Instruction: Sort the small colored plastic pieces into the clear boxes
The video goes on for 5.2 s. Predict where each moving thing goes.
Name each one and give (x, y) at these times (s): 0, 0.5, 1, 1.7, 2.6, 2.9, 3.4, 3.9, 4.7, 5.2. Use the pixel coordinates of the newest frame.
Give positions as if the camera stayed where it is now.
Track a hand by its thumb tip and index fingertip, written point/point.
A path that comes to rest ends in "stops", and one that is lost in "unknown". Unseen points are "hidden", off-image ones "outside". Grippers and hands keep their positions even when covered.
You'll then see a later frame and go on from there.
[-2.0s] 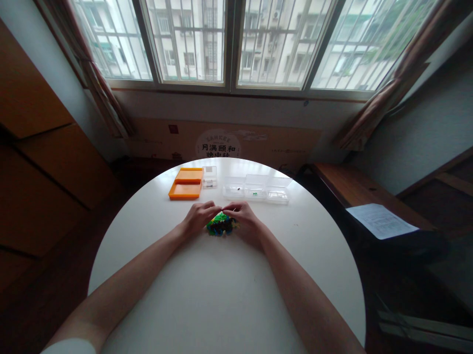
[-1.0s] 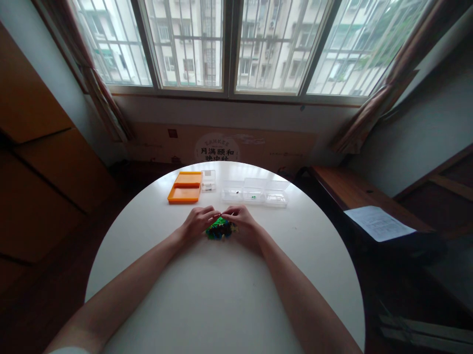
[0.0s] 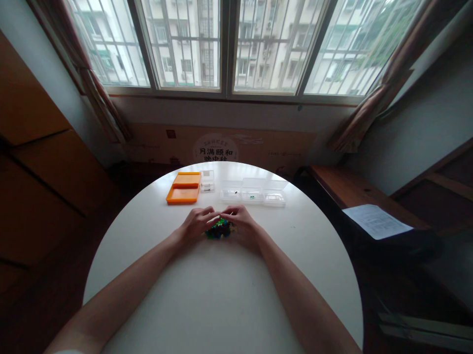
small dark brown plastic piece: (220, 214) (219, 214) (219, 213) (220, 213) (220, 213) (220, 213) (220, 212) (221, 208) (215, 212) (210, 211)
left hand: (218, 220)/(222, 215) (217, 219)/(219, 217) (216, 218)/(218, 216) (216, 217)/(218, 215) (217, 218)/(221, 216) (217, 218)/(220, 216) (210, 205)/(214, 203) (195, 194)/(217, 199) (194, 195)/(216, 198) (191, 195)/(212, 197)
right hand: (221, 216)/(221, 217) (222, 215)/(221, 216) (221, 215)/(220, 217) (221, 215)/(221, 216) (222, 215)/(221, 215) (222, 216)/(221, 215) (222, 213)/(221, 213) (221, 208)/(220, 208) (217, 213)/(215, 212) (230, 209)/(228, 210)

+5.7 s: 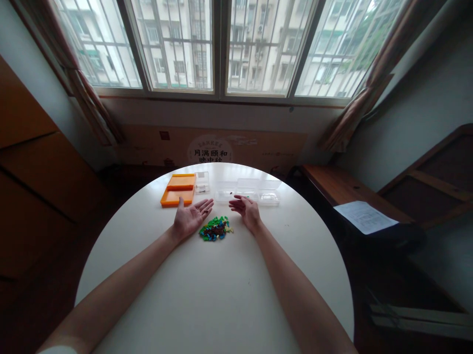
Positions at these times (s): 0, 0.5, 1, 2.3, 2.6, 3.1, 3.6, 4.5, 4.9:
small dark brown plastic piece: (205, 211) (205, 212) (205, 213) (211, 214) (212, 215) (212, 215) (213, 216) (220, 205) (219, 203)
left hand: (186, 197)/(207, 199) (185, 197)/(207, 199) (187, 198)/(207, 199) (189, 198)/(212, 201) stops
right hand: (240, 199)/(235, 198) (237, 216)/(230, 201) (233, 210)/(228, 202) (214, 215)/(210, 213) (214, 216)/(210, 215) (214, 216)/(210, 215) (214, 217)/(209, 216) (223, 206)/(219, 206) (224, 206)/(221, 204)

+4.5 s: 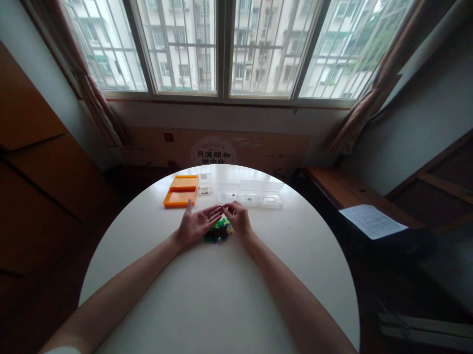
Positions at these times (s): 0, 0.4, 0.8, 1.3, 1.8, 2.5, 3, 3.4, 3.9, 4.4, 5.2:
small dark brown plastic piece: (222, 206) (221, 205) (212, 201) (211, 201) (212, 202) (222, 208) (223, 208) (222, 209) (222, 207) (214, 201) (222, 209)
left hand: (196, 201)/(219, 206) (192, 199)/(218, 204) (184, 199)/(209, 200) (185, 199)/(208, 199) (187, 199)/(211, 200) (198, 201)/(222, 208) (198, 201)/(222, 208) (200, 202)/(224, 209) (200, 202)/(223, 208) (191, 200)/(213, 201) (197, 201)/(225, 209)

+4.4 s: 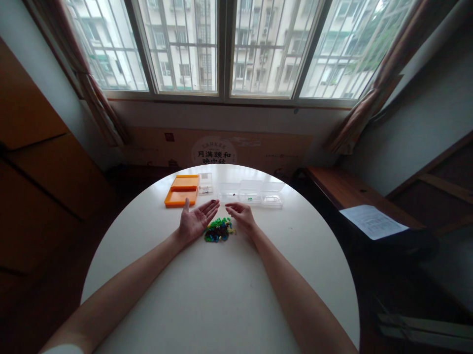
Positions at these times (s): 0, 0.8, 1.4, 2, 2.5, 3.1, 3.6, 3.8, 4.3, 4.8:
small dark brown plastic piece: (215, 201) (223, 208) stops
left hand: (192, 199)/(214, 200) (198, 200)/(225, 209) (197, 200)/(221, 205) stops

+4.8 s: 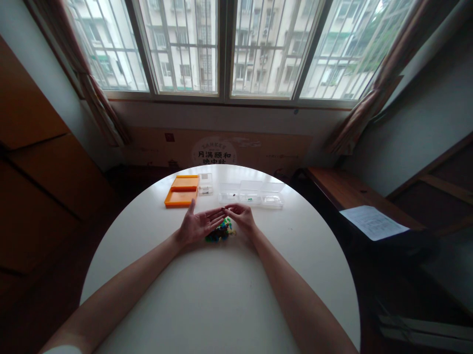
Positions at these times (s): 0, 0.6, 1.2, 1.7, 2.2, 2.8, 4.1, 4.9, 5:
small dark brown plastic piece: (223, 207) (222, 208) (226, 207) (265, 198) stops
left hand: (199, 201)/(224, 209) (198, 201)/(223, 209) (200, 201)/(224, 209) (199, 202)/(223, 209) (198, 200)/(217, 204) (200, 202)/(192, 212) (200, 202)/(196, 210) stops
right hand: (225, 211)/(225, 208) (225, 211)/(224, 209) (228, 208)/(226, 207) (267, 198)/(266, 198) (264, 199)/(262, 198) (230, 215)/(232, 217) (227, 236)/(227, 235) stops

